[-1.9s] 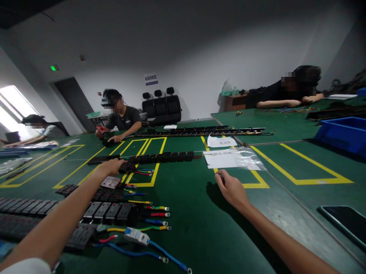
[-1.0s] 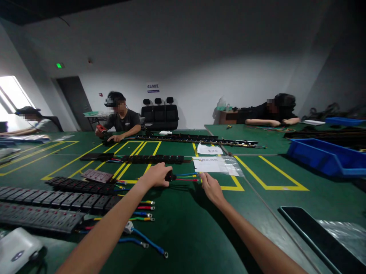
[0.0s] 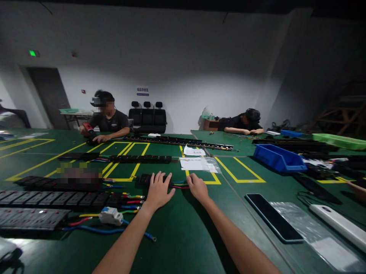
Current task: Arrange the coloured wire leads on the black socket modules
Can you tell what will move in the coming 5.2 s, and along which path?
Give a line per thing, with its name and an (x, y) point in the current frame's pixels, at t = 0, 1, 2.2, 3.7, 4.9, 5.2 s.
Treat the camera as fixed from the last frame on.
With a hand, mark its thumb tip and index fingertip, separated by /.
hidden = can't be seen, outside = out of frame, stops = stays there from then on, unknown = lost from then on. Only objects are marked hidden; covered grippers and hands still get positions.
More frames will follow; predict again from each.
right hand: (188, 176)/(188, 180) (192, 172)/(191, 178) (192, 172)/(191, 176) (192, 172)/(191, 171) (193, 174)/(195, 182) (195, 171)/(194, 179)

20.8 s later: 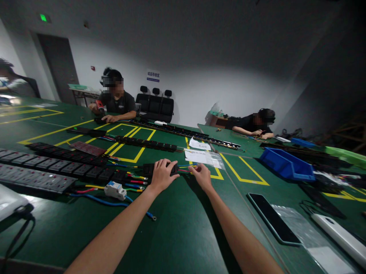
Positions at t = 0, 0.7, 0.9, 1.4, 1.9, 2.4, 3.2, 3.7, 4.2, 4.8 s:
right hand: (189, 166)/(196, 171) (190, 166)/(195, 171) (189, 166)/(196, 171) (190, 166)/(195, 171) (195, 162)/(196, 169) (196, 163)/(197, 169) (200, 161)/(197, 167) (201, 163)/(201, 170) (198, 161)/(195, 167) (192, 166)/(194, 170)

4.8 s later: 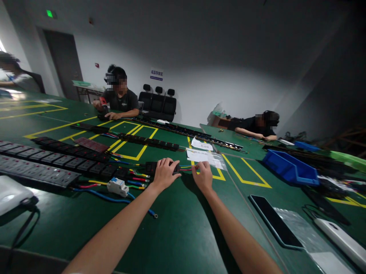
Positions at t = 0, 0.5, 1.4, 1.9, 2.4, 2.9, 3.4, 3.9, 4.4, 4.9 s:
right hand: (194, 165)/(196, 169) (201, 164)/(199, 166) (199, 162)/(196, 167) (200, 164)/(197, 169) (199, 164)/(194, 168) (196, 164)/(194, 171) (207, 171)/(209, 170) (263, 213)/(277, 204) (264, 213)/(274, 201) (201, 171)/(205, 163)

